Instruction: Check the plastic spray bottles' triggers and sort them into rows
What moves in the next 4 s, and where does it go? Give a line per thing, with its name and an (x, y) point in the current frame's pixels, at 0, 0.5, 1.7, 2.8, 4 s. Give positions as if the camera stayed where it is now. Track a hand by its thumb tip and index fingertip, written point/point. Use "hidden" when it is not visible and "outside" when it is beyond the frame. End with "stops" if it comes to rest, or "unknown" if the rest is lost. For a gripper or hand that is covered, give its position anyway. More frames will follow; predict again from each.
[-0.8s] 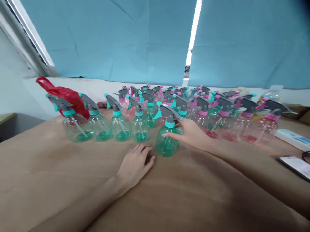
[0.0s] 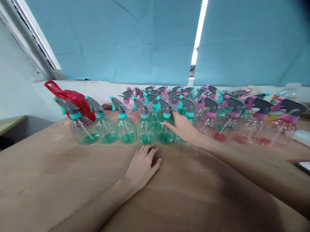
green spray bottle with teal trigger: (188, 117) (188, 117) (194, 129) (251, 156) (249, 141)
left hand: (159, 159)/(159, 152) (161, 161)/(161, 152) (181, 163)/(179, 149) (254, 188)/(225, 153) (220, 182)/(209, 156)
right hand: (162, 123)/(167, 115) (171, 129)/(174, 115) (190, 129)/(197, 125) (242, 133)/(239, 132) (237, 125)/(235, 127)

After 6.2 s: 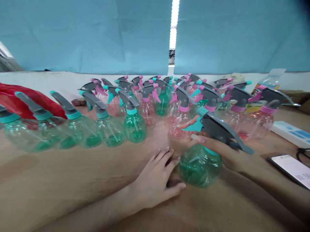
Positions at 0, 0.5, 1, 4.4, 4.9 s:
left hand: (185, 189)/(180, 159) (183, 184)/(179, 159) (179, 177)/(175, 155) stops

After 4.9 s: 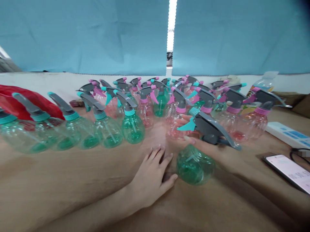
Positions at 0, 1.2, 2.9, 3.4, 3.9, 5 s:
right hand: (183, 138)/(178, 133) (192, 145)/(193, 151) (190, 141)/(187, 143) unknown

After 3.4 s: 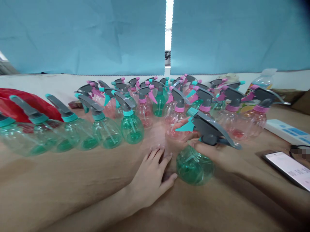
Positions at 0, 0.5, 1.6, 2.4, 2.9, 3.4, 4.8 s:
green spray bottle with teal trigger: (198, 157) (199, 157) (197, 158) (177, 147) (153, 129) (153, 122) (154, 121)
pink spray bottle with pink trigger: (177, 118) (177, 118) (177, 118) (177, 118) (177, 118) (177, 118) (187, 134)
left hand: (175, 177)/(172, 156) (175, 177)/(172, 157) (174, 175)/(172, 155) (156, 182)/(158, 163) (155, 183)/(156, 165) (154, 183)/(156, 165) (172, 175)/(169, 152)

